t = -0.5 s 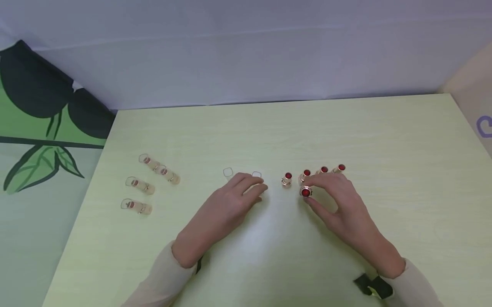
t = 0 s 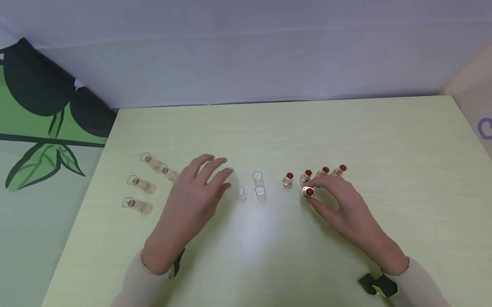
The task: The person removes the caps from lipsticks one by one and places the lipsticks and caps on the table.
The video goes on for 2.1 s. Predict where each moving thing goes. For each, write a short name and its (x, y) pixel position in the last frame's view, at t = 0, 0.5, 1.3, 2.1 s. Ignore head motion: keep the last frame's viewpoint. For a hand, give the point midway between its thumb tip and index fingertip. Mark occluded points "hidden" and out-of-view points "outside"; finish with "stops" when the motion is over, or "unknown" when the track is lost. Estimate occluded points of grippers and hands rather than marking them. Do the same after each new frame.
left hand: (221, 177) (173, 166) (163, 173) (170, 168)

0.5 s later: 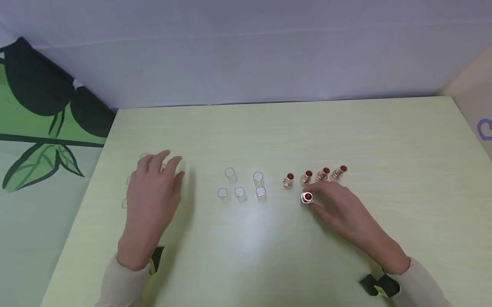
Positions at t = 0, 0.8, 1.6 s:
left hand: (173, 166) (163, 174) (170, 169)

